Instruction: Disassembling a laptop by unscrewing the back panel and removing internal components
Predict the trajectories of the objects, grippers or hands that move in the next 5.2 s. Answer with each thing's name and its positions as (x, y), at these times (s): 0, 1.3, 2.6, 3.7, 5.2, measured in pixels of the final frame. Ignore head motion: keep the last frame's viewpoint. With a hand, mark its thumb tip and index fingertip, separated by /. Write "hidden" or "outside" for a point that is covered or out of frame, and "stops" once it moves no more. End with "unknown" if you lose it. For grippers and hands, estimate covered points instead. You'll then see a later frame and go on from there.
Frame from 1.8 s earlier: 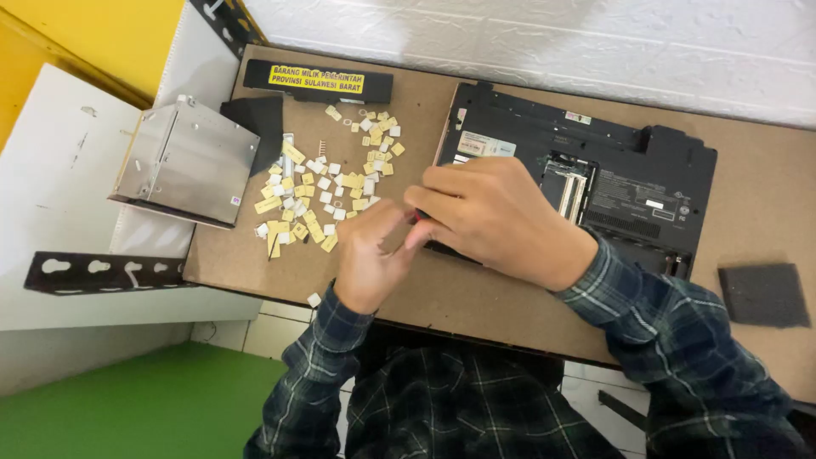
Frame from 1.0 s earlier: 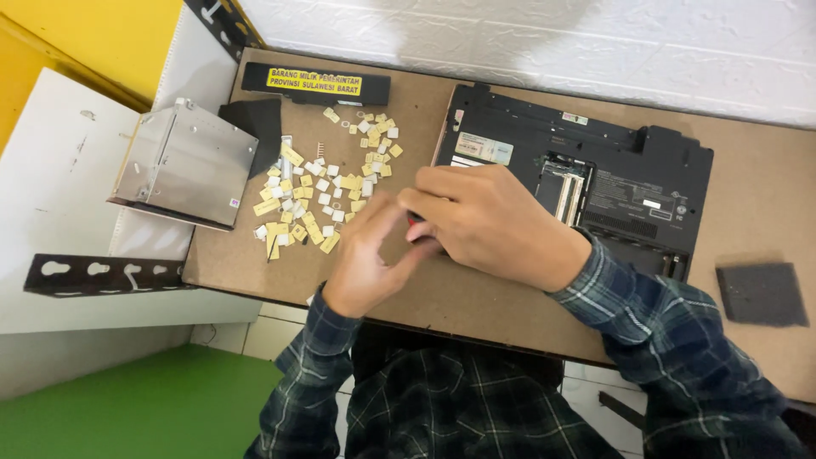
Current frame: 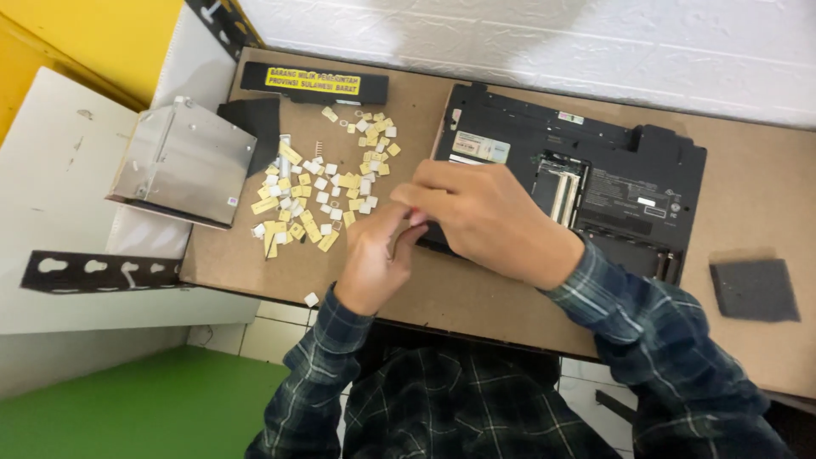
red and black screwdriver: (417, 219) (419, 212) (420, 216) (407, 220) (393, 212)
left hand: (424, 224)/(422, 221) (429, 226)/(418, 218) (429, 229)/(435, 215) (439, 228)/(428, 201) (394, 225)/(398, 209)
right hand: (406, 211)/(409, 203) (394, 245)/(394, 178) (409, 232)/(400, 150) (412, 214)/(398, 143) outside

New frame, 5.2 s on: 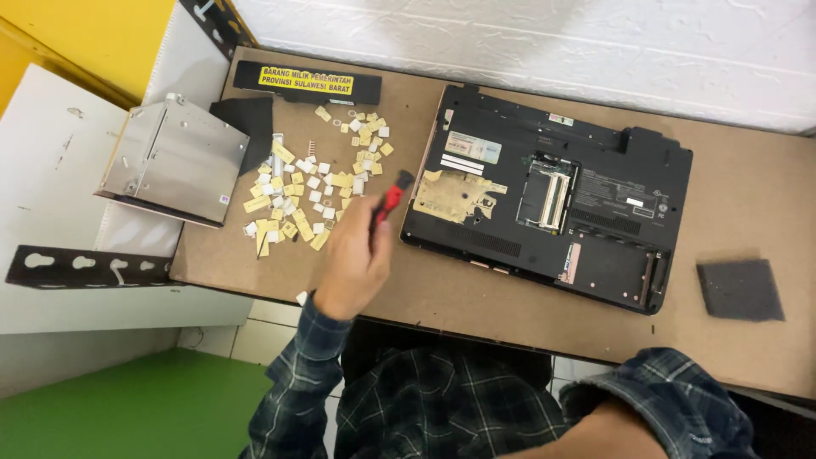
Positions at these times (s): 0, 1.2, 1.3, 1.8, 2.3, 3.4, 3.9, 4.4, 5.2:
red and black screwdriver: (384, 210) (519, 248) (531, 245) (615, 242) (607, 238) (600, 235) (604, 235) (608, 237) (619, 237)
left hand: (385, 223)/(389, 208) (502, 267)/(502, 254) (509, 277)/(518, 246) (317, 176)/(318, 155) (289, 153)/(294, 160) (309, 186)/(315, 179) (317, 175)/(320, 170) (306, 167)/(311, 170) (400, 220)/(393, 197)
right hand: outside (498, 240)/(466, 222) (517, 235)/(480, 221) (649, 222)/(616, 212) (635, 222)/(614, 216) (625, 220)/(608, 209) (630, 220)/(615, 212) (632, 225)/(619, 216) (646, 224)/(633, 218)

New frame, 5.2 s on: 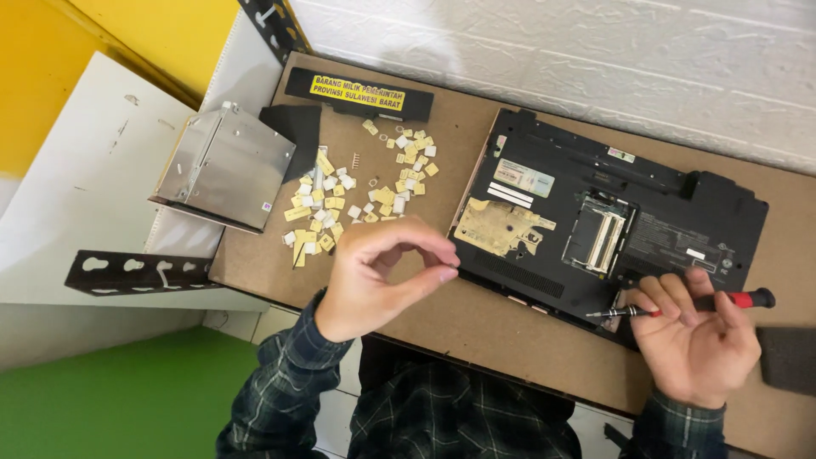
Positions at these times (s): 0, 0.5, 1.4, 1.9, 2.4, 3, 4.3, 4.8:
black laptop: (606, 232) (606, 232) (611, 237) (634, 227) (645, 216) (633, 217) (602, 223) (602, 223)
red and black screwdriver: (685, 306) (727, 281) (791, 243) outside outside outside (759, 225) (755, 226)
left hand: (456, 275)/(453, 254) (500, 264)/(496, 267) (505, 243)/(506, 255) (482, 241)/(485, 251) (450, 245)/(457, 257) (450, 239)/(453, 246) (586, 305)/(597, 309) (594, 309)/(602, 313)
right hand: (719, 297)/(705, 289) outside (733, 260)/(776, 219) outside outside (809, 237)/outside (715, 244)/(732, 194) (714, 242)/(731, 194)

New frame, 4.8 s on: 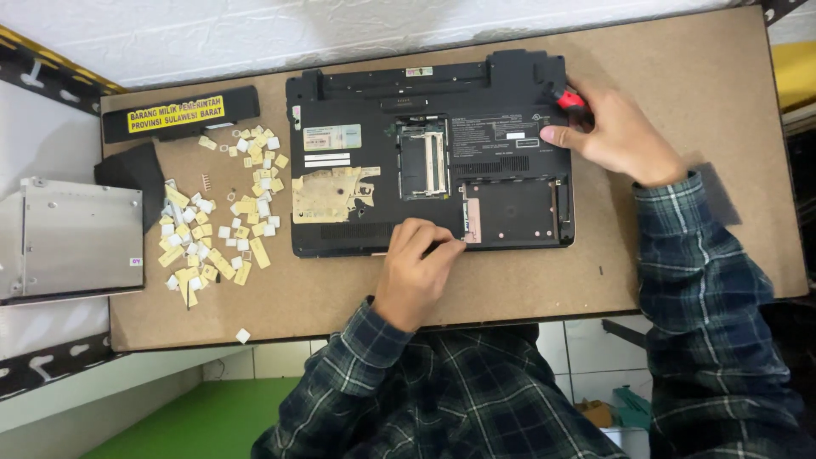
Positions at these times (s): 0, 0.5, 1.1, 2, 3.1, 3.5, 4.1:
red and black screwdriver: (571, 102) (571, 101) (571, 102) (571, 103) (582, 95) (642, 183) (631, 239)
left hand: (455, 242)/(460, 242) (455, 240)/(459, 243) (462, 239)/(461, 241) (458, 237)/(461, 248) (455, 249)/(458, 247) (462, 263)/(446, 232) (477, 305)/(445, 280)
right hand: (539, 132)/(546, 79) (540, 132)/(545, 79) (539, 132)/(544, 81) (540, 132)/(542, 81) (557, 112)/(566, 81) (632, 201)/(628, 165) (623, 257)/(649, 222)

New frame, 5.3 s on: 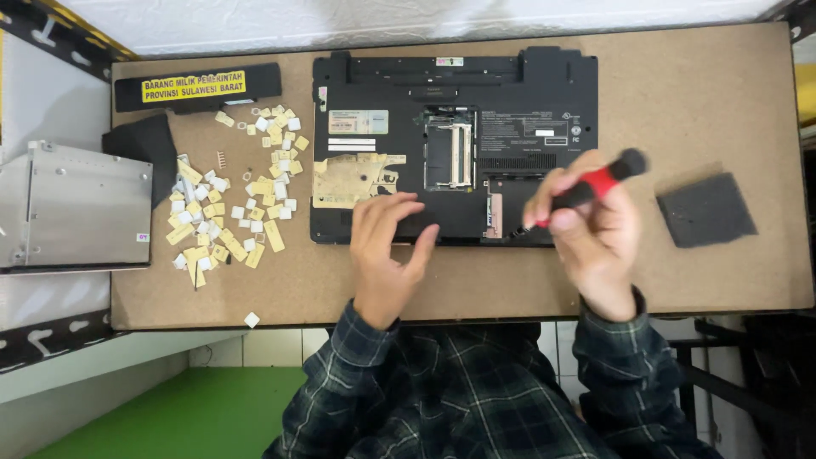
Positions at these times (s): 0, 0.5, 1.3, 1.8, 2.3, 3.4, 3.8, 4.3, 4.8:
red and black screwdriver: (576, 195) (533, 199) (524, 200) (521, 200) (521, 204) (555, 198) (563, 196) (565, 201) (571, 202)
left hand: (436, 225)/(423, 209) (429, 224)/(421, 213) (429, 226)/(421, 216) (427, 226)/(422, 216) (447, 236)/(442, 230) (486, 245)/(482, 230) (489, 241)/(490, 236) (488, 241)/(487, 241) (482, 247)/(487, 250)
right hand: (561, 204)/(561, 188) (523, 204)/(520, 192) (510, 206)/(508, 193) (506, 207)/(504, 194) (508, 213)/(502, 200) (540, 203)/(538, 191) (546, 201)/(547, 188) (551, 207)/(551, 195) (562, 206)/(562, 190)

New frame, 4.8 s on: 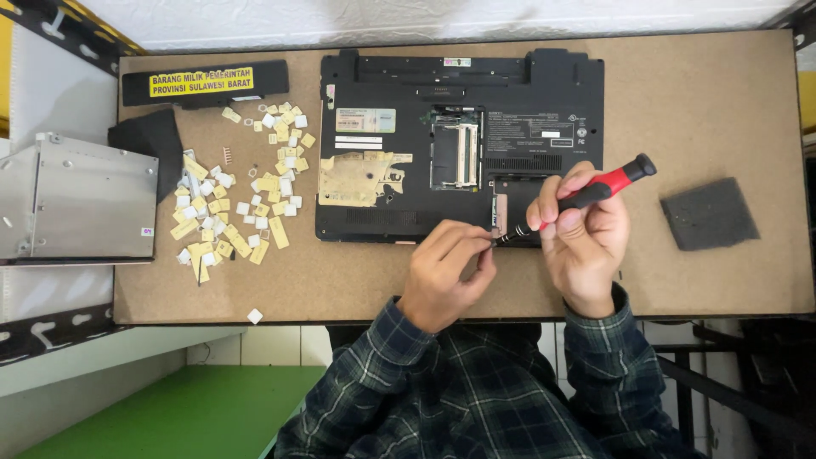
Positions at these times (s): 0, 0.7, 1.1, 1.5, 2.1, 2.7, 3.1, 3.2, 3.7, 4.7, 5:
red and black screwdriver: (578, 201) (594, 202) (610, 210) (609, 211) (602, 215) (597, 216) (601, 218) (597, 219) (578, 211) (536, 203) (536, 203)
left hand: (488, 245)/(493, 248) (488, 242)/(497, 245) (497, 243)/(477, 211) (497, 246)/(475, 212) (494, 246)/(480, 214) (495, 246)/(485, 217) (497, 253)/(484, 218) (496, 251)/(485, 218) (483, 250)/(473, 212) (451, 235)/(450, 211) (451, 235)/(450, 211)
right hand: (568, 206)/(569, 190) (588, 204)/(590, 188) (609, 213)/(615, 193) (607, 216)/(612, 199) (597, 218)/(603, 203) (590, 218)/(597, 207) (594, 222)/(599, 207) (588, 224)/(593, 209) (566, 216)/(567, 196) (529, 208)/(523, 191) (528, 207)/(523, 189)

